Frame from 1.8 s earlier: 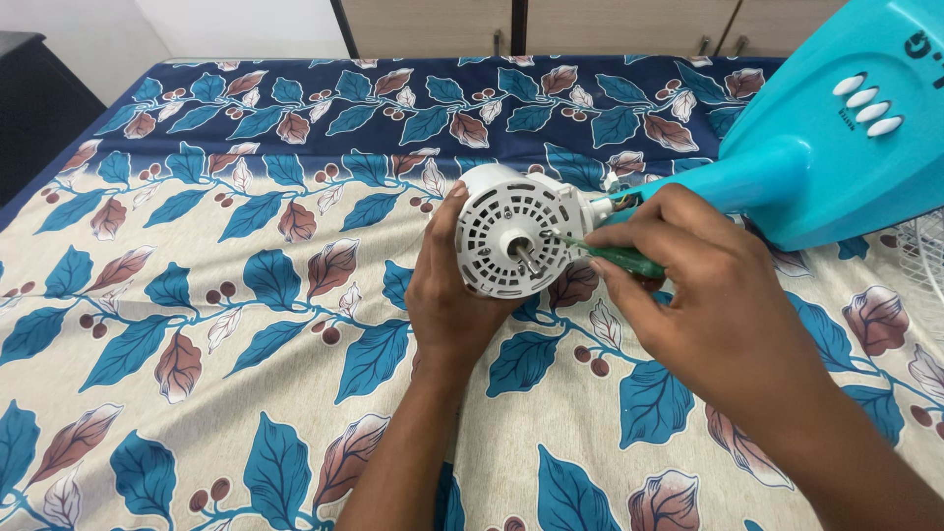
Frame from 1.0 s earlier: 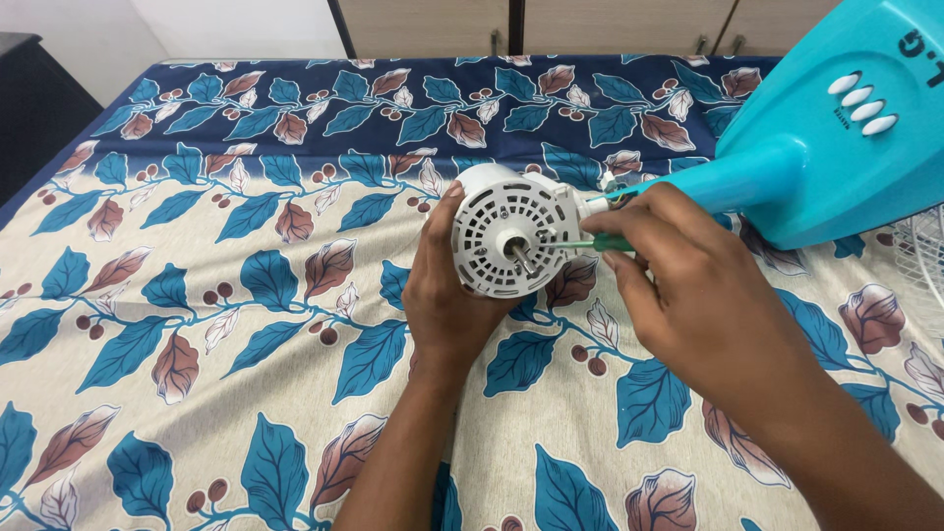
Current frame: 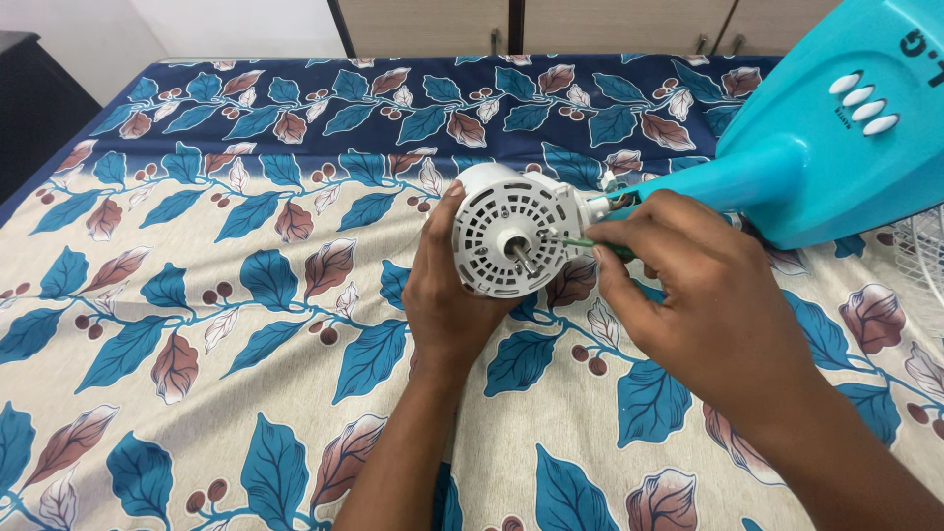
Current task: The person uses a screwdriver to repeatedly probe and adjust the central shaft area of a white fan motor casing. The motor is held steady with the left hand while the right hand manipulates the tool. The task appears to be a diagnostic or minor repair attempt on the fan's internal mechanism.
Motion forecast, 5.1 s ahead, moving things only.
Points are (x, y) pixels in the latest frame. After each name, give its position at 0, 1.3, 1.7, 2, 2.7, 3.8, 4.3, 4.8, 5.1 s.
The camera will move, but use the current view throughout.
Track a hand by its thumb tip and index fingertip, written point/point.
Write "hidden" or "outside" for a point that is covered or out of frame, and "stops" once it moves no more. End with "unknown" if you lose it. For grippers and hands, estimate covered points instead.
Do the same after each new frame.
green-handled screwdriver: (593, 245) (589, 239) (578, 254) (577, 264) (598, 241) (596, 260) (594, 257) (574, 252) (577, 257)
right hand: (601, 265)/(595, 235) (605, 253)/(592, 224) (591, 264)/(588, 240) (591, 270)/(587, 244) (606, 260)/(610, 232) (571, 269)/(578, 244) (587, 271)/(583, 243) (582, 272)/(580, 246) (585, 279)/(584, 255)

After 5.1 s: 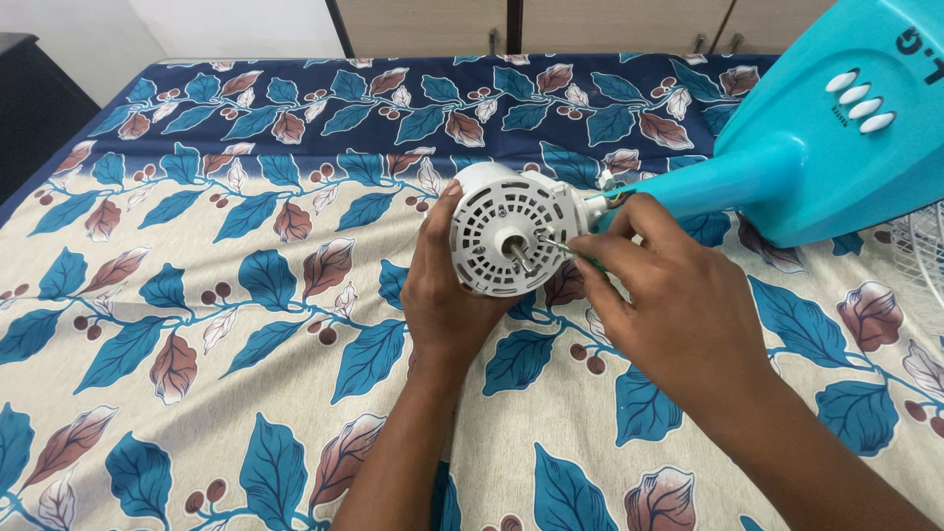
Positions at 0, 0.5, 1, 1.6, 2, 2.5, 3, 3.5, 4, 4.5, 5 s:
green-handled screwdriver: (575, 255) (595, 256) (568, 242) (591, 254) (564, 245) (563, 247) (583, 250) (571, 250) (573, 266) (592, 280) (549, 281)
right hand: (583, 277)/(582, 254) (586, 273)/(583, 242) (590, 273)/(580, 246) (586, 275)/(583, 242) (588, 275)/(572, 240) (579, 287)/(574, 243) (598, 281)/(592, 245) (584, 269)/(583, 249) (578, 286)/(567, 249) (546, 270)/(551, 231) (547, 252)/(549, 234)

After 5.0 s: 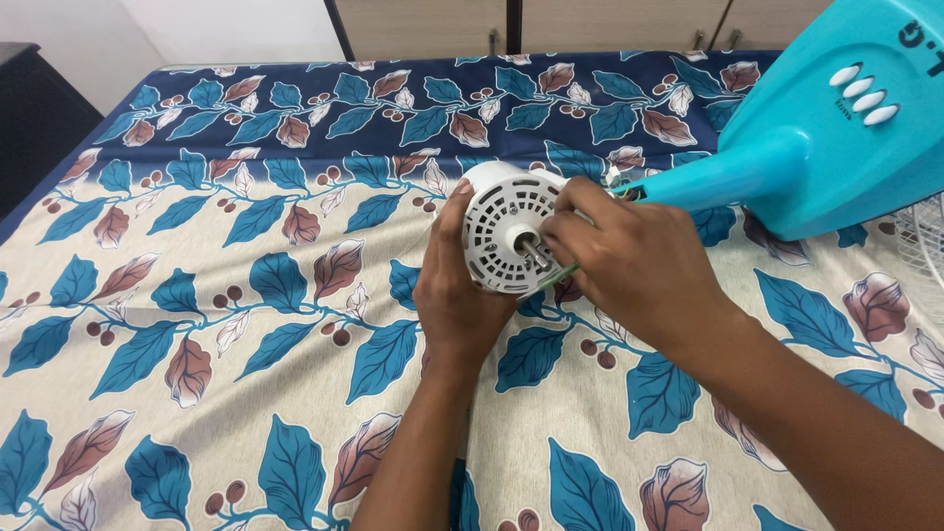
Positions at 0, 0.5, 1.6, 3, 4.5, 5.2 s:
green-handled screwdriver: (558, 277) (571, 284) (586, 289) (580, 294) (594, 268) (592, 268)
teal table fan with white motor casing: (516, 229) (517, 229) (517, 219) (516, 211) stops
left hand: (538, 259)/(466, 186) (549, 263)/(467, 187) (539, 260)/(464, 186) (532, 276)/(467, 178) (520, 278)/(468, 175) (527, 272)/(467, 177)
right hand: (555, 249)/(557, 232) (568, 264)/(554, 234) (573, 303)/(577, 259) (582, 318)/(580, 280) (600, 279)/(593, 255) (599, 289)/(586, 257)

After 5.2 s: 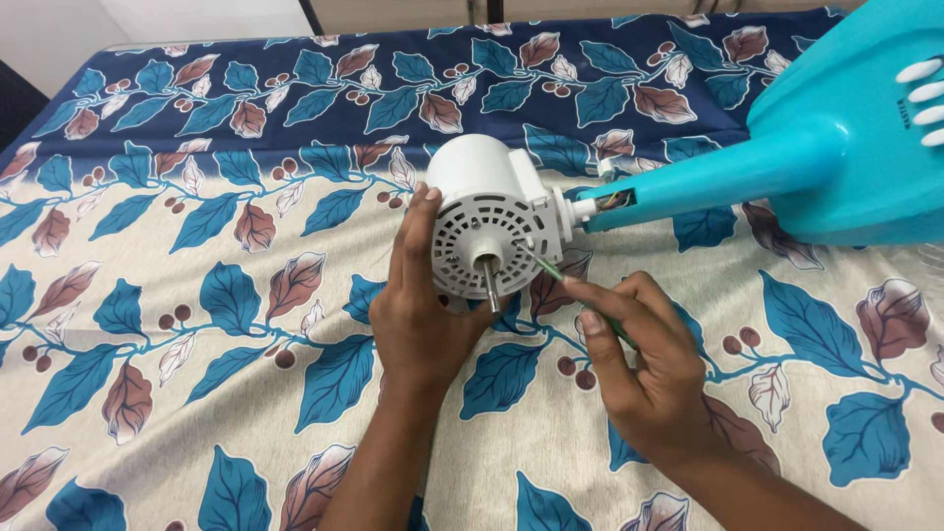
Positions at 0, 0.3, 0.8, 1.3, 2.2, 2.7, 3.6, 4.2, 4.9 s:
green-handled screwdriver: (578, 295) (580, 299) (577, 303) (574, 305) (574, 319) (578, 323) (574, 320) stops
right hand: (586, 319)/(571, 282) (593, 320)/(581, 284) (582, 326)/(573, 286) (581, 328)/(565, 292) (565, 335)/(571, 296) (567, 339)/(571, 301) (566, 335)/(568, 297) (566, 332)/(567, 295) (573, 328)/(574, 298)

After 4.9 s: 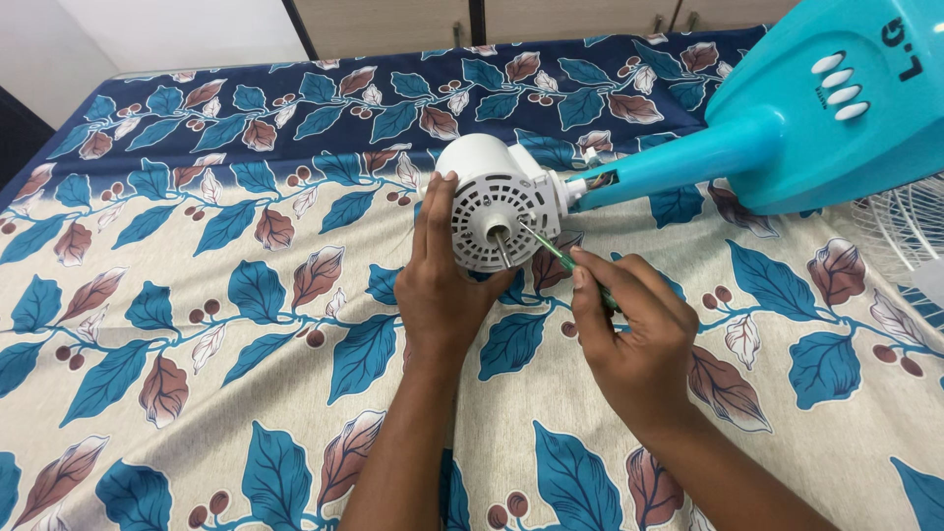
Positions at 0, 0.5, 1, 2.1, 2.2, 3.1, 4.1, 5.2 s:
green-handled screwdriver: (572, 265) (571, 262) (568, 258) (532, 230) (529, 231) (549, 233) (571, 272) (571, 256)
teal table fan with white motor casing: (496, 205) (497, 205) (497, 205) (495, 203) (494, 203) (495, 204) (495, 202) (549, 179)
left hand: (525, 265)/(449, 175) (521, 269)/(449, 176) (521, 270)/(449, 175) (517, 267)/(448, 175) (518, 266)/(447, 173) (519, 267)/(447, 176) (510, 269)/(458, 182) (436, 285)/(442, 154)
right hand: (576, 276)/(575, 250) (576, 272)/(575, 248) (568, 273)/(563, 242) (550, 274)/(537, 238) (549, 276)/(538, 241) (563, 259)/(560, 222) (566, 274)/(552, 239) (568, 264)/(553, 238)

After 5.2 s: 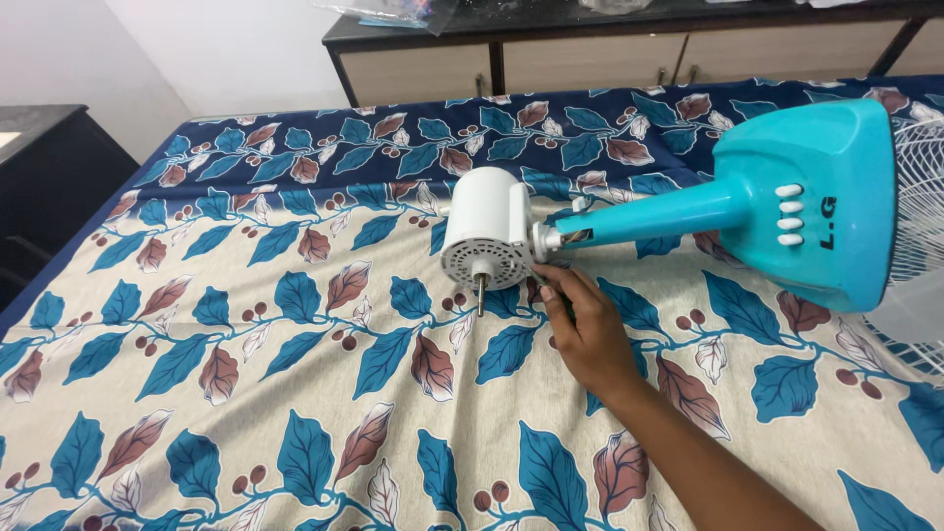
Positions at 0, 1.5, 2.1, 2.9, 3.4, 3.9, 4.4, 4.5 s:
green-handled screwdriver: (549, 283) (569, 280) (557, 278) (543, 281) stops
left hand: (416, 302)/(405, 220) (493, 298)/(453, 228) (489, 283)/(436, 223) stops
right hand: (545, 289)/(534, 267) (541, 267)/(577, 205) (554, 299)/(558, 262) (535, 287)/(532, 277) (540, 290)/(536, 280) (544, 289)/(542, 283) (535, 284)/(532, 276) (529, 275)/(525, 270)

